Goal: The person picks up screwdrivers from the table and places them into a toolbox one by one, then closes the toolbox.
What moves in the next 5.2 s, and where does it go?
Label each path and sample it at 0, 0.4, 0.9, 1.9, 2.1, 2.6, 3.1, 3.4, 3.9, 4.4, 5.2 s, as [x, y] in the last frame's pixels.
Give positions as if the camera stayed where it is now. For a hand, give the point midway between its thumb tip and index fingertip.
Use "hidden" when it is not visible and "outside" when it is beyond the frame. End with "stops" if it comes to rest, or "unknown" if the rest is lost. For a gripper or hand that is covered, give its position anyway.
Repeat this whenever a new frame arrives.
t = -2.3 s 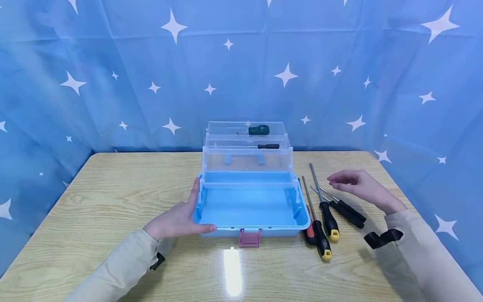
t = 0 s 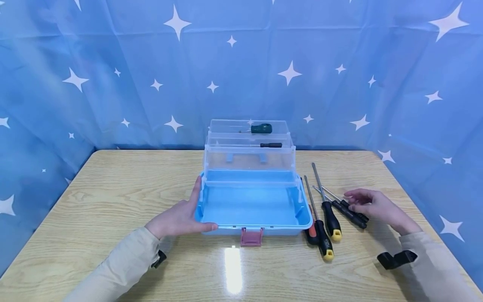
thin black screwdriver: [346, 204] [346, 203] [346, 204] [349, 202] [348, 201] [346, 199] [344, 198] [342, 196] [338, 192] [330, 191] [316, 185]
right hand: [353, 201] [354, 205] [355, 206] [356, 204] [356, 203] [355, 202] [353, 201] [351, 198] [348, 195] [339, 193] [324, 187]

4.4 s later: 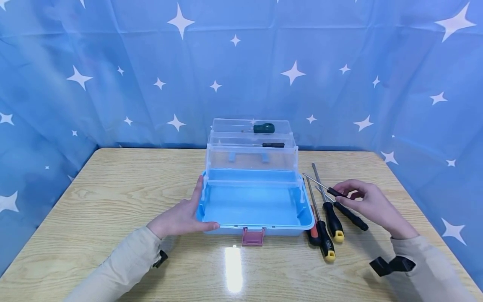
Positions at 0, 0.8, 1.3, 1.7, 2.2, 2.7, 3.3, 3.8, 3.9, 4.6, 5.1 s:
thin black screwdriver: [333, 192] [318, 186] [310, 184] [307, 181] [301, 177] [299, 175] [290, 175] [281, 174] [280, 174] [270, 171] [262, 176]
right hand: [341, 194] [327, 188] [318, 186] [317, 184] [311, 179] [309, 177] [299, 176] [291, 176] [289, 175] [278, 172] [270, 176]

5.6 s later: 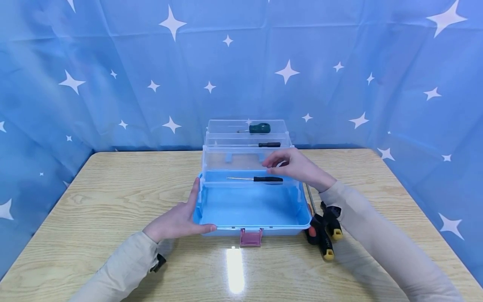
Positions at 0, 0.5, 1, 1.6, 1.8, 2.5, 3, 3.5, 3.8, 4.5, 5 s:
right hand: [271, 168] [280, 170] [293, 170] [314, 180] [320, 183] [334, 193] [340, 198] [342, 203] [344, 206] [347, 209] [350, 207]

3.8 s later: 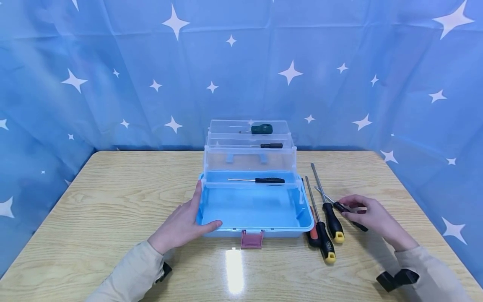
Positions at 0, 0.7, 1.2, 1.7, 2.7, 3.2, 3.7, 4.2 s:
black screwdriver with a thicker handle: [340, 208] [341, 208] [343, 206] [346, 204] [345, 197] [339, 193] [336, 190] [332, 186]
right hand: [346, 209] [349, 211] [352, 209] [356, 208] [354, 201] [350, 196] [346, 192] [343, 189]

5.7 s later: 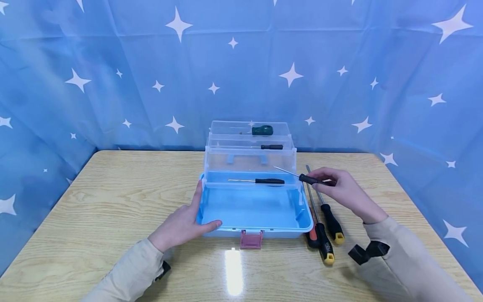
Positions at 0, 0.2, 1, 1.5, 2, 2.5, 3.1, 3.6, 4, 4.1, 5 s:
black screwdriver with a thicker handle: [306, 179] [302, 177] [288, 172] [271, 168] [261, 170] [256, 173] stops
right hand: [317, 181] [313, 180] [298, 173] [281, 169] [271, 170] [267, 173] [271, 168] [286, 168] [292, 169] [294, 169] [308, 179]

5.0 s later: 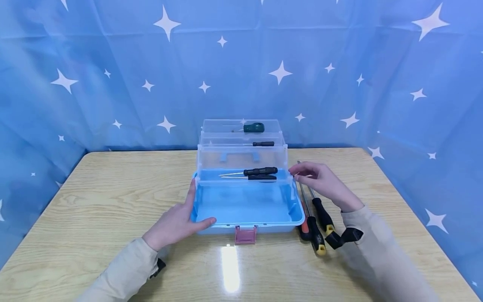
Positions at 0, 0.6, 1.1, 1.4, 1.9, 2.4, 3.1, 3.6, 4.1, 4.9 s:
long black and yellow screwdriver: [317, 203] [317, 203] [317, 203] [317, 202] [318, 202] [319, 201] [327, 197] [330, 195] [334, 192] [339, 185]
right hand: [299, 174] [313, 187] [325, 198] [327, 207] [330, 213] [329, 210] [339, 204] [343, 199] [347, 197] [354, 191]

